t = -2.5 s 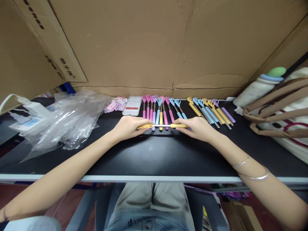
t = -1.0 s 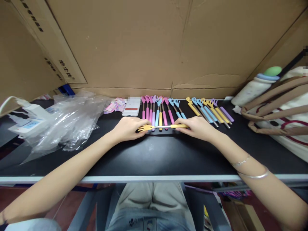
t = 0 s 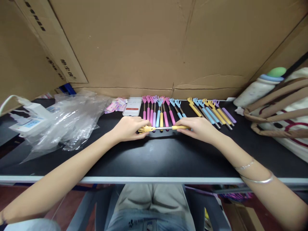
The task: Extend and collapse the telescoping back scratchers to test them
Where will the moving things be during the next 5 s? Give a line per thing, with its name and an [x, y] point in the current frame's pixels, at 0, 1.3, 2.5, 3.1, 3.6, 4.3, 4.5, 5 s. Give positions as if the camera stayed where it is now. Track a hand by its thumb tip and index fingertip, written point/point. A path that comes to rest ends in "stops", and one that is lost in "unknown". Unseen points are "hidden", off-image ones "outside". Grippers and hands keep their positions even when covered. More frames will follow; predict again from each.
yellow telescoping back scratcher: [167, 128] [167, 129] [170, 116] [165, 135] [168, 120] [174, 121] [173, 121] [168, 130]
left hand: [147, 132]/[149, 126] [152, 129]/[146, 128] [100, 113]/[98, 112] [153, 132]/[147, 133] [98, 119]/[94, 120] [102, 118]/[100, 118] [116, 121]/[114, 121] [146, 129]/[139, 130]
right hand: [178, 130]/[176, 127] [175, 131]/[178, 130] [232, 121]/[232, 122] [169, 135]/[168, 133] [228, 124]/[225, 123] [240, 126]/[237, 124] [222, 126]/[219, 125] [183, 130]/[183, 131]

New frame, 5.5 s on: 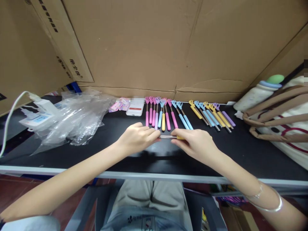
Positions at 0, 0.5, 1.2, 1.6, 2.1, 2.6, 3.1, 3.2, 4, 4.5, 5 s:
yellow telescoping back scratcher: [170, 137] [170, 121] [174, 121] [171, 118] [166, 127] [165, 131] [166, 131] [169, 132] [171, 121] [174, 122] [174, 120]
left hand: [160, 137]/[152, 137] [113, 117]/[107, 118] [94, 115]/[91, 113] [91, 113]/[87, 113] [138, 125]/[130, 127] [152, 129]/[144, 131] [155, 131]/[147, 132] [157, 131]/[148, 132] [100, 118]/[95, 120] [101, 117]/[99, 117] [98, 115]/[96, 113]
right hand: [173, 138]/[173, 137] [222, 128]/[221, 126] [244, 132]/[248, 128] [248, 126]/[253, 126] [195, 131]/[201, 131] [179, 132]/[184, 133] [178, 133]/[181, 134] [175, 133]/[177, 134] [235, 128]/[234, 126] [241, 131]/[239, 128] [245, 133]/[240, 126]

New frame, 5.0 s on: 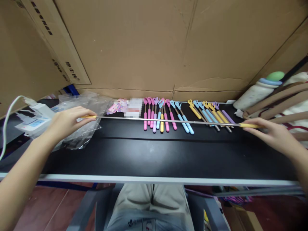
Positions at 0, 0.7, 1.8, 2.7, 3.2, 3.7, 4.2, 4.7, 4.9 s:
yellow telescoping back scratcher: [172, 121] [168, 130] [167, 128] [165, 128] [168, 133] [174, 123] [172, 123] [168, 134] [168, 139]
left hand: [94, 118]/[93, 116] [139, 130]/[136, 128] [153, 132]/[150, 128] [153, 131]/[148, 129] [154, 135]/[149, 132] [114, 121]/[111, 120] [94, 121]/[93, 121] [141, 134]/[135, 135] [153, 138]/[146, 139]
right hand: [245, 132]/[241, 125] [192, 132]/[189, 128] [178, 131]/[176, 126] [176, 131]/[172, 127] [173, 135]/[175, 133] [226, 126]/[226, 124] [242, 127]/[244, 123] [185, 135]/[186, 136] [173, 139]/[174, 139]

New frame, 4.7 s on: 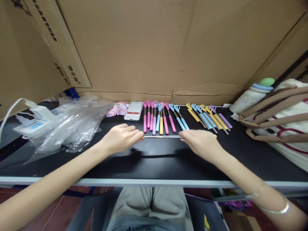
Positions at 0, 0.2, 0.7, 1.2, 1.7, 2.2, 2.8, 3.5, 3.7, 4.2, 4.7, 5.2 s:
yellow telescoping back scratcher: [167, 137] [168, 141] [169, 140] [165, 130] [172, 126] [172, 129] [165, 138] [168, 135] [170, 133] [172, 129] [172, 128] [171, 143]
left hand: [141, 136]/[135, 137] [153, 140]/[146, 141] [153, 139]/[148, 139] [131, 130]/[127, 131] [93, 123]/[90, 125] [113, 129]/[110, 129] [153, 138]/[148, 137] [119, 133]/[117, 132] [97, 128]/[97, 127] [93, 126]/[92, 125] [98, 124]/[98, 123] [156, 141]/[148, 142]
right hand: [184, 137]/[184, 138] [172, 141]/[173, 142] [171, 141]/[171, 139] [188, 131]/[189, 131] [241, 130]/[241, 128] [223, 133]/[221, 131] [170, 139]/[165, 136] [206, 138]/[204, 135] [229, 137]/[229, 135] [242, 136]/[240, 133] [235, 134]/[235, 133] [179, 145]/[182, 147]

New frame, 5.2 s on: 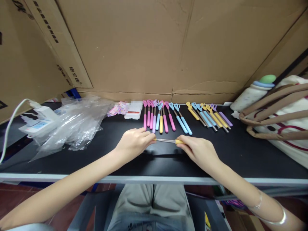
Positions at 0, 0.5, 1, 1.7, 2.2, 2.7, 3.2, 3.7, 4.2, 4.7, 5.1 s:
yellow telescoping back scratcher: [170, 141] [169, 132] [165, 135] [164, 138] [165, 138] [166, 138] [166, 138] [167, 138] [195, 106] [194, 117] [192, 119]
left hand: [156, 139]/[148, 140] [155, 132]/[150, 133] [150, 137]/[149, 134] [142, 140]/[144, 134] [143, 141]/[142, 132] [142, 140]/[142, 132] [143, 140]/[142, 132] [144, 142]/[143, 132] [142, 138]/[143, 133] [142, 137]/[143, 133] [142, 135]/[143, 132]
right hand: [178, 143]/[181, 145] [175, 134]/[177, 133] [182, 138]/[180, 136] [184, 140]/[182, 138] [186, 140]/[185, 138] [186, 141]/[186, 139] [181, 141]/[182, 139] [167, 139]/[166, 139] [194, 107]/[195, 107] [191, 114]/[193, 114] [189, 116]/[191, 116]

